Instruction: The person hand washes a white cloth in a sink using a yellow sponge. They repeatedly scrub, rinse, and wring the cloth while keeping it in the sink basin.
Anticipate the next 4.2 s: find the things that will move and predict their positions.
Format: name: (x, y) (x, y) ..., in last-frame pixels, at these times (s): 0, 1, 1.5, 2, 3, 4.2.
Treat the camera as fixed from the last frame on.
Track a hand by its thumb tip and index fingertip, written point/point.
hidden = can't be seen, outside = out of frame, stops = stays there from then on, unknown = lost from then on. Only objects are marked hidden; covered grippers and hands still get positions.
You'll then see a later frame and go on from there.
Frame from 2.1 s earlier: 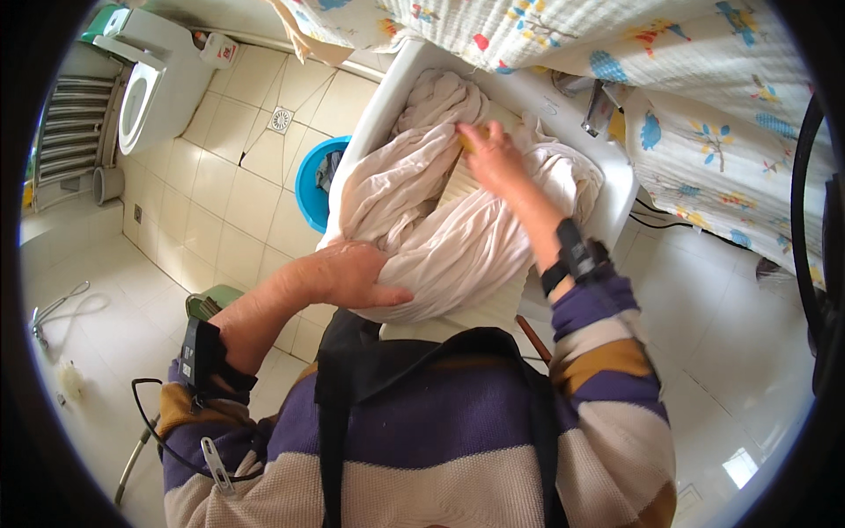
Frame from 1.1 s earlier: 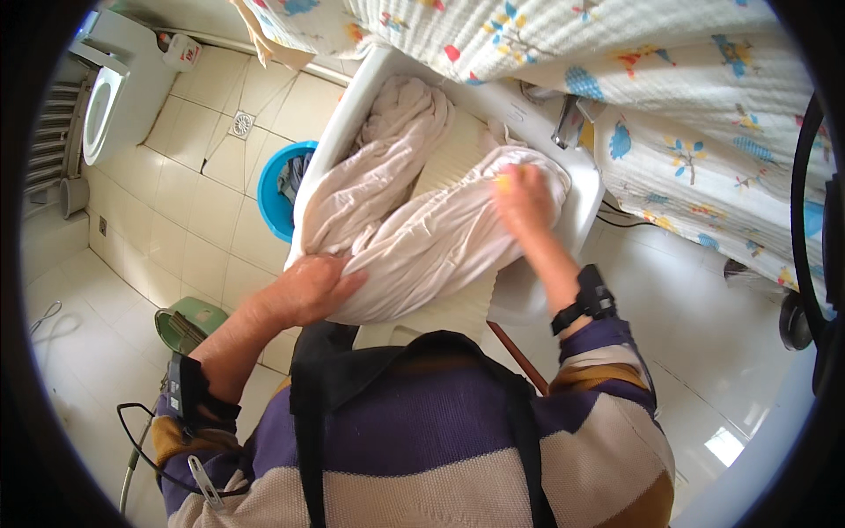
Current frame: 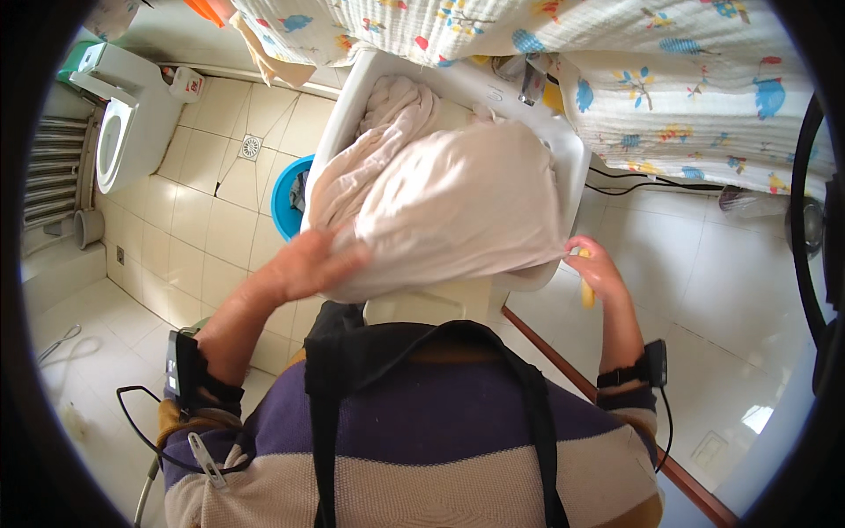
white cloth: (442, 209) (418, 216) (423, 205) (416, 206) (426, 186) (419, 207)
yellow soap-like sponge block: (586, 280) (495, 153) (545, 182) (458, 236) hidden (529, 171)
left hand: (363, 250)/(357, 230) (368, 282)/(364, 245) (369, 254)/(385, 227) (348, 311)/(386, 306) (356, 223)/(355, 229) (369, 220)/(359, 212)
right hand: (574, 248)/(573, 241) (486, 153)/(493, 137) (531, 155)/(530, 147) (458, 232)/(464, 218) (380, 226)/(375, 204) (517, 136)/(516, 130)

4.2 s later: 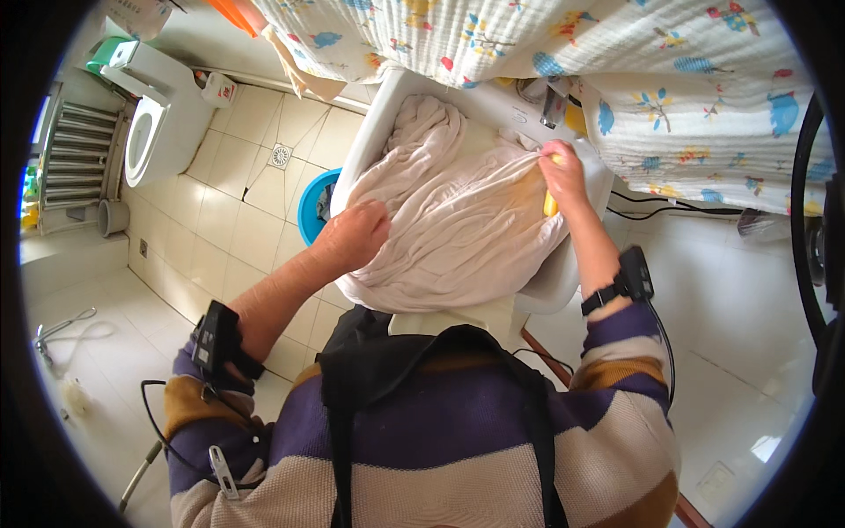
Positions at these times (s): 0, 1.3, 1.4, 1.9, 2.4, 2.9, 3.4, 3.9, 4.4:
white cloth: (442, 224) (427, 217) (435, 222) (452, 218) (478, 227) (454, 250) (443, 240) (449, 238) (488, 223)
yellow soap-like sponge block: (552, 193) (445, 232) (511, 191) (533, 194) (639, 235) (599, 276) (512, 181) (525, 206) (578, 259)
left hand: (392, 234)/(383, 226) (407, 319)/(403, 316) (408, 320)/(405, 316) (431, 212)/(425, 212) (464, 188)/(454, 167) (406, 329)/(441, 317) (399, 320)/(420, 313) (390, 313)/(422, 283) (466, 217)/(484, 218)
right hand: (541, 157)/(541, 151) (447, 242)/(449, 223) (503, 192)/(512, 178) (521, 161)/(519, 149) (672, 192)/(669, 178) (588, 236)/(590, 225) (508, 191)/(521, 175) (512, 199)/(532, 184) (586, 239)/(596, 230)

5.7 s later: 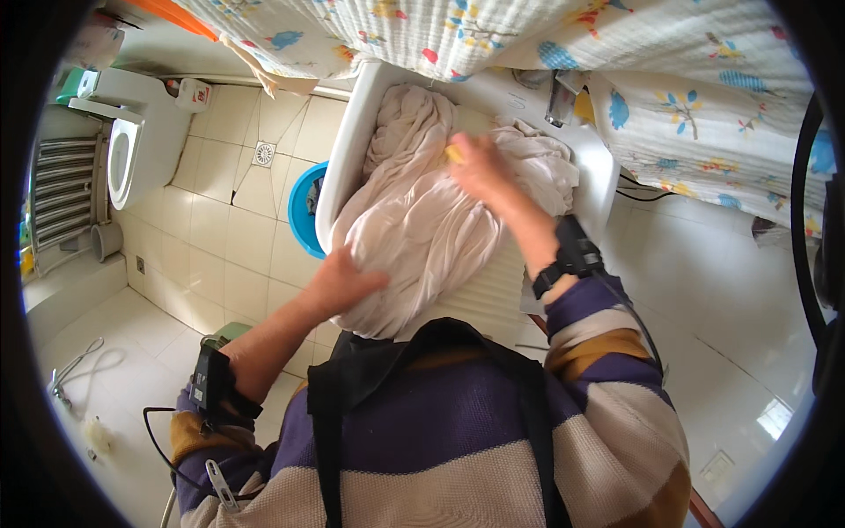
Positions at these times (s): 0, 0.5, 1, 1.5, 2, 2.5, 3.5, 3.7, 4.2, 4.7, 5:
white cloth: (422, 222) (437, 209) (458, 221) (446, 218) (467, 198) (469, 204) (461, 217) (471, 222) (458, 227) (464, 227) (465, 218)
yellow soap-like sponge block: (456, 154) (552, 213) (516, 240) (487, 207) (513, 179) (534, 156) (514, 143) (559, 175) (489, 182) (489, 180) (557, 170)
left hand: (376, 272)/(360, 237) (405, 295)/(406, 272) (472, 305)/(482, 284) (443, 323)/(451, 312) (452, 320)/(442, 320) (470, 248)/(460, 238) (481, 298)/(480, 274) (468, 260)/(474, 261) (374, 208)/(427, 230) (399, 208)/(437, 225) (458, 305)/(454, 263)
right hand: (459, 162)/(459, 143) (543, 192)/(543, 172) (522, 216)/(536, 198) (481, 220)/(484, 202) (453, 232)/(455, 217) (524, 166)/(531, 146) (505, 146)/(516, 127) (552, 158)/(554, 135) (483, 189)/(495, 176) (482, 191)/(491, 173) (542, 164)/(554, 144)

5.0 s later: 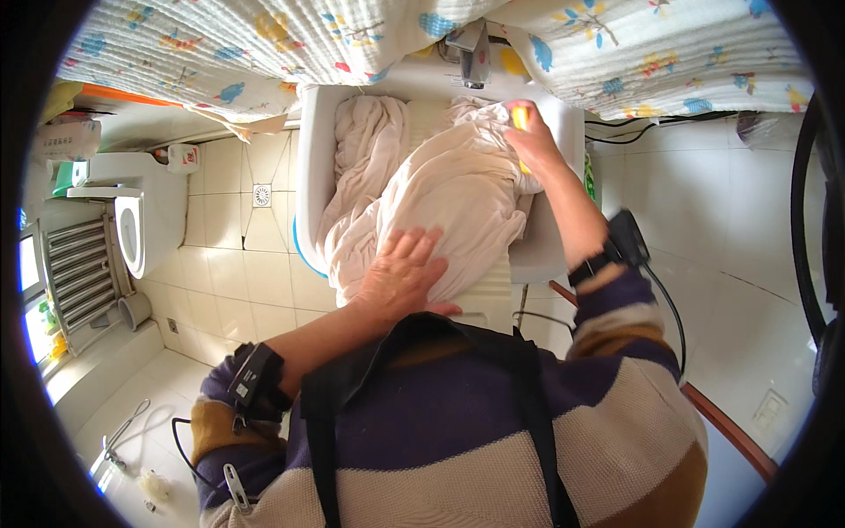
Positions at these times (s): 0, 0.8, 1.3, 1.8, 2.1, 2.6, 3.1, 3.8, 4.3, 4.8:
white cloth: (436, 205) (435, 180) (410, 180) (416, 216) (417, 216) (421, 214) (422, 213) (444, 199) (463, 190) (464, 182)
yellow soap-like sponge block: (522, 135) (539, 246) (474, 249) (530, 176) (464, 150) (474, 141) (486, 140) (532, 221) (523, 247) (521, 227)
left hand: (445, 290)/(431, 250) (314, 203)/(336, 205) (277, 216)/(306, 202) (378, 255)/(393, 257) (382, 282)/(387, 272) (376, 272)/(386, 256) (373, 256)/(382, 246) (450, 202)/(431, 197) (472, 209)/(440, 189) (460, 158)/(460, 171)
right hand: (505, 133)/(511, 110) (517, 212)/(515, 197) (487, 199)/(466, 194) (485, 137)/(492, 130) (451, 167)/(453, 148) (458, 154)/(461, 140) (473, 153)/(473, 134) (520, 206)/(516, 192) (528, 227)/(513, 214) (526, 195)/(515, 191)

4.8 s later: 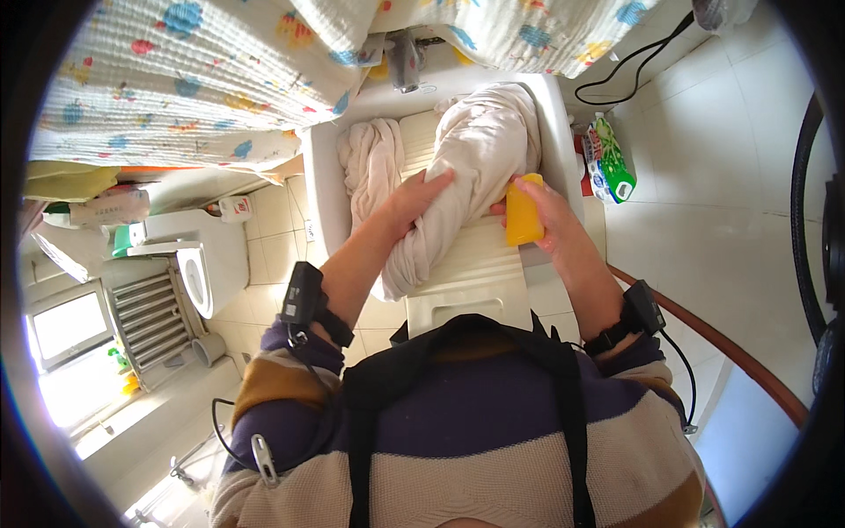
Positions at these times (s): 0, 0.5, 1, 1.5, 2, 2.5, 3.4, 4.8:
white cloth: (456, 178) (451, 188) (447, 189) (431, 189) (440, 202) (496, 199) (470, 194) (447, 207)
yellow soap-like sponge block: (524, 210) (469, 124) (450, 120) (567, 140) (494, 169) (593, 235) (582, 228) (524, 160)
left hand: (440, 157)/(453, 170) (414, 175)/(448, 175) (433, 181)/(444, 179) (457, 289)/(485, 260) (444, 275)/(415, 234) (507, 188)/(508, 155) (404, 257)/(400, 199) (396, 292)/(405, 268)
right hand: (519, 177)/(513, 176) (444, 147)/(454, 129) (444, 133)/(446, 110) (554, 125)/(554, 107) (474, 161)/(468, 145) (594, 189)/(584, 175) (574, 212)/(578, 186) (510, 142)/(502, 134)

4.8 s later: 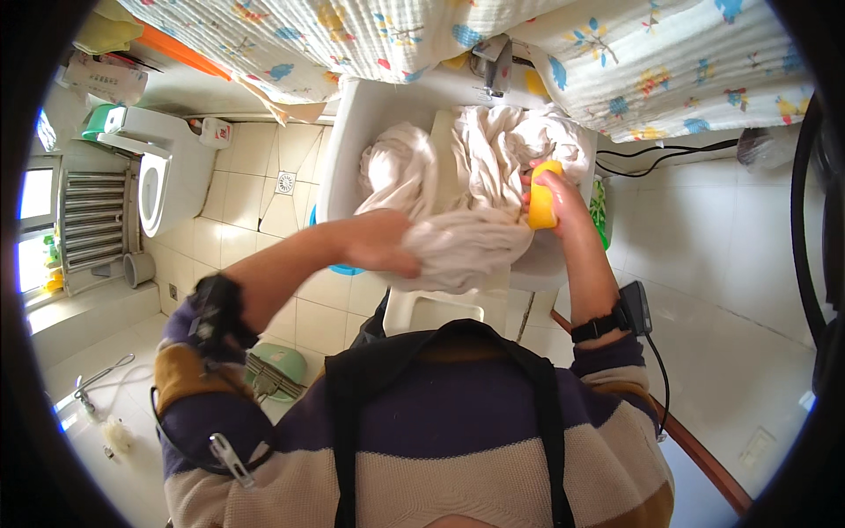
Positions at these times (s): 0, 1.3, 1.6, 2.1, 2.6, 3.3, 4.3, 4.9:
white cloth: (469, 211) (459, 185) (462, 188) (462, 207) (460, 196) (446, 163) (441, 180) (435, 196)
yellow soap-like sponge block: (544, 195) (543, 212) (549, 226) (558, 249) (560, 234) (636, 190) (402, 219) (516, 140)
left hand: (403, 276)/(411, 255) (458, 235)/(453, 225) (418, 149)/(470, 165) (419, 212)/(441, 234) (410, 221)/(421, 247) (359, 164)/(386, 189) (411, 276)/(400, 270) (401, 270)/(412, 245)
right hand: (540, 175)/(531, 165) (543, 191)/(534, 182) (509, 185)/(491, 173) (558, 198)/(543, 198) (549, 202)/(550, 192) (644, 166)/(629, 153) (406, 219)/(398, 194) (510, 154)/(501, 143)

